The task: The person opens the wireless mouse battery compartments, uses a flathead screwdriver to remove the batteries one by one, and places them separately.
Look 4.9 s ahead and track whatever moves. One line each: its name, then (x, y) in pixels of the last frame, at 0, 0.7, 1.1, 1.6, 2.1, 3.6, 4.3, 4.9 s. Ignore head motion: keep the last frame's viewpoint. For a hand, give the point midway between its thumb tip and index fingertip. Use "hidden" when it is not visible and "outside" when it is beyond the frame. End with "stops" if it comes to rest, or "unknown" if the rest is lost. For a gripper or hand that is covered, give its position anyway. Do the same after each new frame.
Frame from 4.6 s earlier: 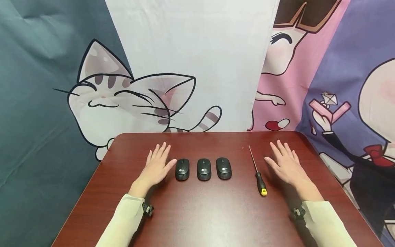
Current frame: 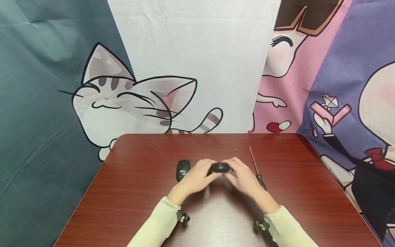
black wireless mouse: (220, 168) (217, 168) (216, 170) (217, 174) (217, 179) (218, 185) stops
black curved battery cover: hidden (218, 160) (218, 159) (218, 161) (219, 166) (220, 172) stops
left hand: (220, 169) (216, 166) (215, 167) (215, 171) (216, 175) (215, 173) (215, 172) (216, 180)
right hand: (222, 169) (218, 168) (219, 168) (220, 170) (220, 175) (220, 182) (220, 181) (221, 179)

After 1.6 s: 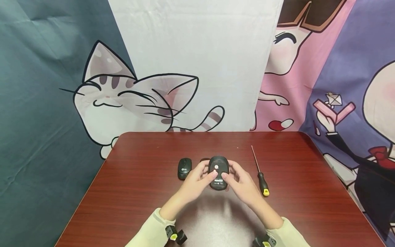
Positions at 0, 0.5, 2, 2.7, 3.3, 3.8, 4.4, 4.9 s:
black wireless mouse: (218, 173) (219, 177) (220, 184) (220, 184) (221, 183) (220, 186) stops
black curved battery cover: (220, 160) (221, 164) (222, 171) (223, 169) (223, 169) (222, 169) (230, 159) (233, 153)
left hand: (217, 169) (217, 173) (216, 172) (217, 171) (218, 179) (218, 181) stops
right hand: (222, 169) (222, 173) (221, 180) (222, 180) (223, 178) (225, 174) (233, 162) (236, 157)

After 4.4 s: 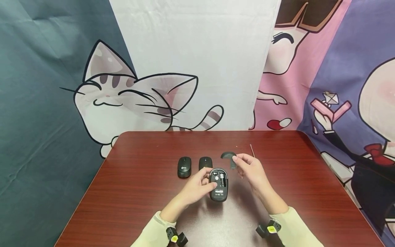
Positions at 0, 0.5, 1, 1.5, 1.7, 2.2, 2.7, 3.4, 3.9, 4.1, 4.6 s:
black wireless mouse: (218, 185) (217, 184) (217, 185) (218, 186) (218, 186) (218, 187) (218, 187) (218, 186) (212, 184) stops
black and silver battery: (222, 180) (221, 180) (221, 181) (222, 181) (222, 182) (222, 183) (223, 183) (222, 181) (216, 180) stops
left hand: (217, 180) (215, 180) (216, 180) (216, 181) (216, 182) (217, 182) (217, 182) (215, 180) (210, 178) stops
right hand: (233, 160) (235, 155) (235, 154) (234, 158) (234, 159) (236, 161) (237, 158) (236, 155) (242, 158) (247, 160) (256, 165)

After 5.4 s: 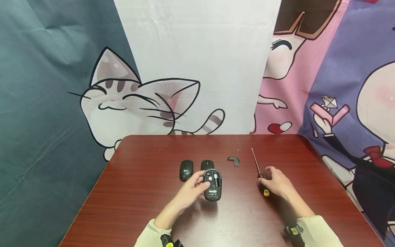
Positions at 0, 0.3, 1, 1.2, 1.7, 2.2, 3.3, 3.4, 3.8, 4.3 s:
black and yellow screwdriver: (260, 176) (260, 175) (261, 175) (261, 175) (264, 170) (270, 157) (270, 158) (270, 158) (271, 165) (269, 169)
right hand: (264, 176) (264, 180) (261, 186) (262, 186) (267, 178) (278, 160) (293, 152) (293, 152) (290, 153) (286, 162)

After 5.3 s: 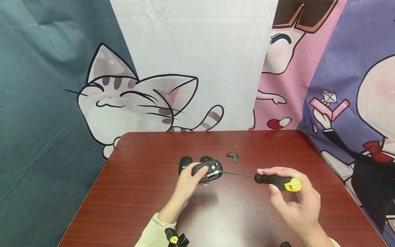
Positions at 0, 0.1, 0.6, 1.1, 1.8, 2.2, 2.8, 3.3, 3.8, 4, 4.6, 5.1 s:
black and yellow screwdriver: (259, 178) (256, 179) hidden (262, 172) (252, 165) (249, 162) (259, 154) (257, 154) (262, 154) (263, 154) (264, 155) (261, 157)
right hand: (271, 178) (266, 182) (277, 177) (291, 163) (292, 163) (289, 162) (295, 156) (279, 155) (274, 154) (274, 154) (272, 156) (271, 162)

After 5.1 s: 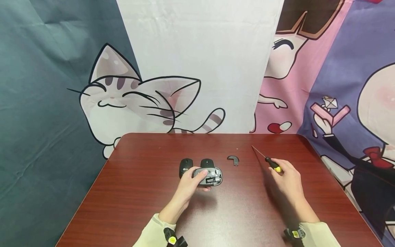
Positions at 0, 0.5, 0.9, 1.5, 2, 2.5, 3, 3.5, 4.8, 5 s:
black wireless mouse: (207, 176) (208, 177) (208, 177) (209, 178) (209, 179) (209, 178) (211, 179) (213, 179) (217, 181) (218, 181)
black and yellow screwdriver: (267, 159) (266, 168) (267, 173) (270, 178) (272, 179) (271, 171) stops
black and silver battery: (212, 180) (213, 180) (213, 181) (214, 182) (214, 183) (214, 182) (216, 183) (217, 183) (222, 184) (223, 184)
left hand: (207, 172) (207, 173) (207, 173) (208, 174) (208, 175) (208, 174) (210, 175) (210, 176) (215, 177) (215, 177)
right hand: (272, 165) (273, 176) (271, 181) (269, 185) (270, 186) (270, 181) (260, 175) (248, 179) (232, 186) (230, 186)

